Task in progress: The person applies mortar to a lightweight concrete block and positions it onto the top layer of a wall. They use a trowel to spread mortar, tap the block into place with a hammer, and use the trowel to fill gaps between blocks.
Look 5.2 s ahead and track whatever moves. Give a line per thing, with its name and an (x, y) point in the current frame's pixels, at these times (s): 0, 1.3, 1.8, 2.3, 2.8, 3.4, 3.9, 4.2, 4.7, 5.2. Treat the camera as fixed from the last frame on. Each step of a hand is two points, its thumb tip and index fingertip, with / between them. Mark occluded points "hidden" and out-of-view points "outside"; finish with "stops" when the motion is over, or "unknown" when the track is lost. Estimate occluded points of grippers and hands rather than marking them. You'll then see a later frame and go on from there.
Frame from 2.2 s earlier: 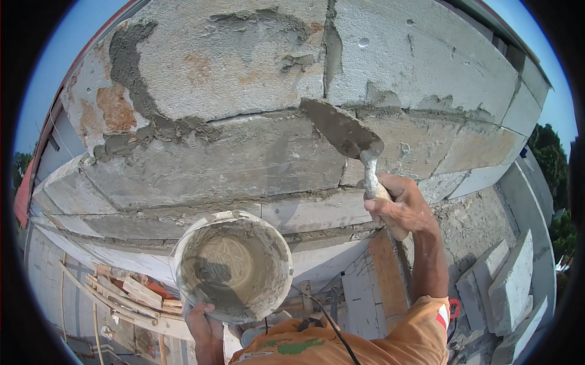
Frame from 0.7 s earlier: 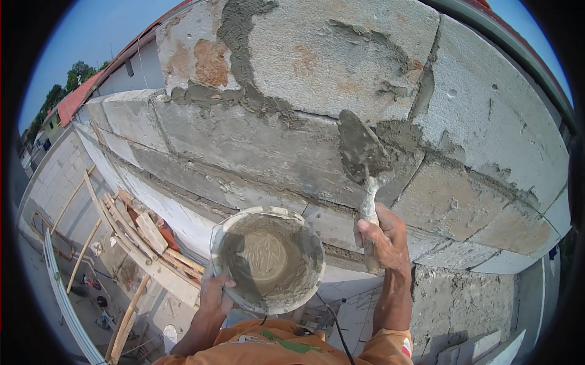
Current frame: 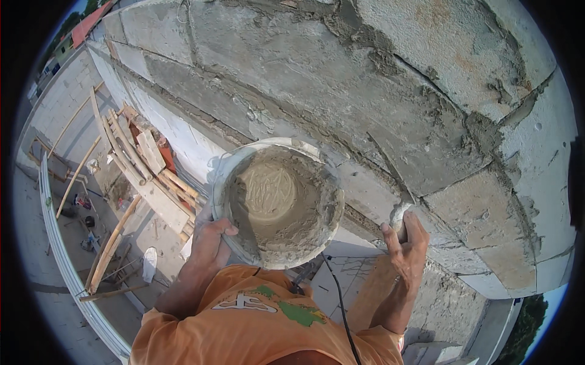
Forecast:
white mortar bucket: (278, 203) (256, 182) (253, 181) (251, 170) (248, 163) (272, 191) (287, 197) (287, 202) (292, 204) (292, 210)
pointed trowel with wooden handle: (402, 193) (256, 182) (255, 206) (241, 199) (261, 187) (443, 137) (458, 180) (427, 131) (466, 175) (458, 181)
left hand: (233, 228)/(233, 187) (216, 223)/(208, 180) (209, 223)/(200, 183) (217, 228)/(199, 184) (211, 213)/(200, 181) (227, 224)/(224, 185) (239, 227)/(239, 191) (240, 228)/(239, 193) (244, 227)/(245, 192) (248, 230)/(249, 194)
right hand: (387, 227)/(398, 213) (287, 193)/(282, 167) (287, 210)/(278, 188) (272, 216)/(270, 193) (275, 218)/(283, 199) (425, 190)/(430, 198) (430, 216)/(436, 217) (409, 179)/(417, 196) (434, 206)/(439, 215) (442, 221)/(433, 213)

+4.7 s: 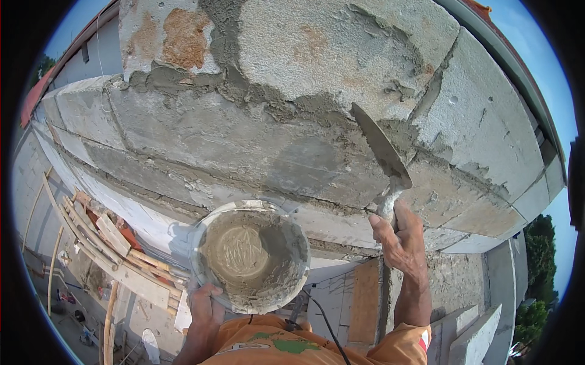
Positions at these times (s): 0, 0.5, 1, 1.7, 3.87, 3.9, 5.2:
white mortar bucket: (250, 256) (253, 262) (254, 259) (253, 264) (229, 263) (228, 264) (213, 264)
pointed trowel with wooden handle: (395, 175) (392, 181) (396, 169) (396, 168) (354, 117) (357, 115) (283, 171)
left hand: (216, 290)/(206, 259) (221, 292)/(211, 260) (219, 291)/(212, 258) (218, 292)/(211, 262) (206, 295)/(195, 272) (206, 295)/(195, 270) (196, 293)/(185, 272)
right hand: (373, 216)/(383, 220) (389, 223)/(379, 218) (377, 211)/(372, 218) (373, 210)/(378, 216) (341, 172)/(343, 186) (339, 171)/(340, 185) (275, 206)/(275, 208)

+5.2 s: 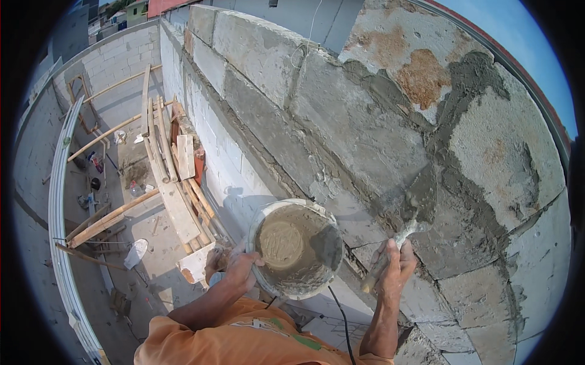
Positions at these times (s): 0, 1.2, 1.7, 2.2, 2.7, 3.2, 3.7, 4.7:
white mortar bucket: (294, 249) (261, 229) (269, 229) (273, 230) (271, 229) (272, 231) (269, 225) (269, 220)
pointed trowel with wooden handle: (414, 217) (390, 142) (419, 178) (416, 164) (394, 141) (415, 177) (425, 187) (384, 142)
left hand: (261, 261)/(262, 238) (234, 245)/(235, 225) (239, 243)/(240, 219) (242, 241)/(246, 216) (242, 240)/(245, 214) (244, 239)/(245, 225) (242, 233)/(244, 216) (239, 230)/(244, 207)
right hand: (394, 239)/(388, 240) (366, 172)/(365, 179) (387, 199)/(384, 204) (387, 195)/(382, 200) (370, 173)/(367, 180) (386, 200)/(384, 203) (394, 206)/(390, 209) (352, 168)/(351, 176)

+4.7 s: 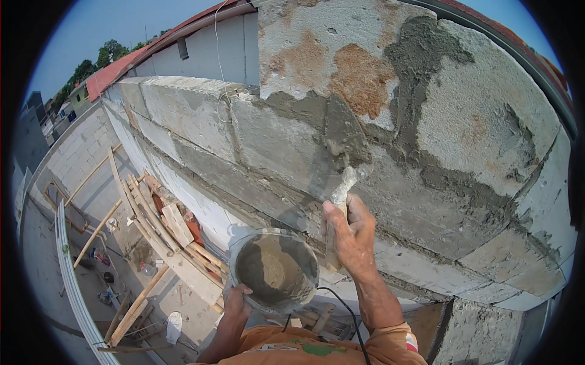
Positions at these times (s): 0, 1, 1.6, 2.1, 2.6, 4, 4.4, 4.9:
white mortar bucket: (273, 270) (288, 278) (293, 278) (303, 278) (312, 282) (410, 299) (421, 308) (405, 313)
pointed trowel with wooden handle: (348, 162) (389, 184) (453, 140) (460, 241) (460, 290) (488, 328) (481, 347) (459, 361)
left hand: (250, 291)/(245, 267) (264, 297)/(261, 271) (265, 295)/(263, 276) (272, 292)/(271, 274) (275, 291)/(276, 278) (368, 295)/(376, 273) (385, 302)/(393, 281) (373, 305)/(382, 287)
right hand: (325, 206)/(328, 211) (377, 229)/(375, 227) (425, 194)/(417, 191) (430, 265)/(430, 265) (435, 302)/(435, 303) (468, 334)/(464, 336) (461, 349)/(457, 350) (438, 363)/(437, 363)

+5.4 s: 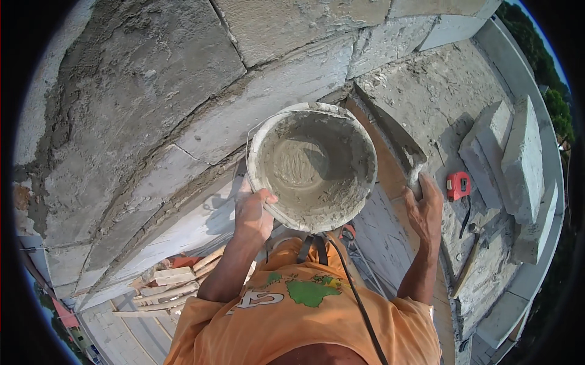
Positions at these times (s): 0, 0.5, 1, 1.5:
white mortar bucket: (312, 167) (327, 153) (393, 104) (430, 89)
pointed trowel with wooden handle: (411, 159) (402, 155) (490, 183) (488, 110)
left hand: (272, 198)/(262, 165) (278, 175)/(282, 158) (344, 111)/(340, 92) (408, 96)/(392, 80)
right hand: (404, 188)/(413, 178) (389, 185)/(400, 178) (464, 197)/(463, 195) (480, 141)/(491, 131)

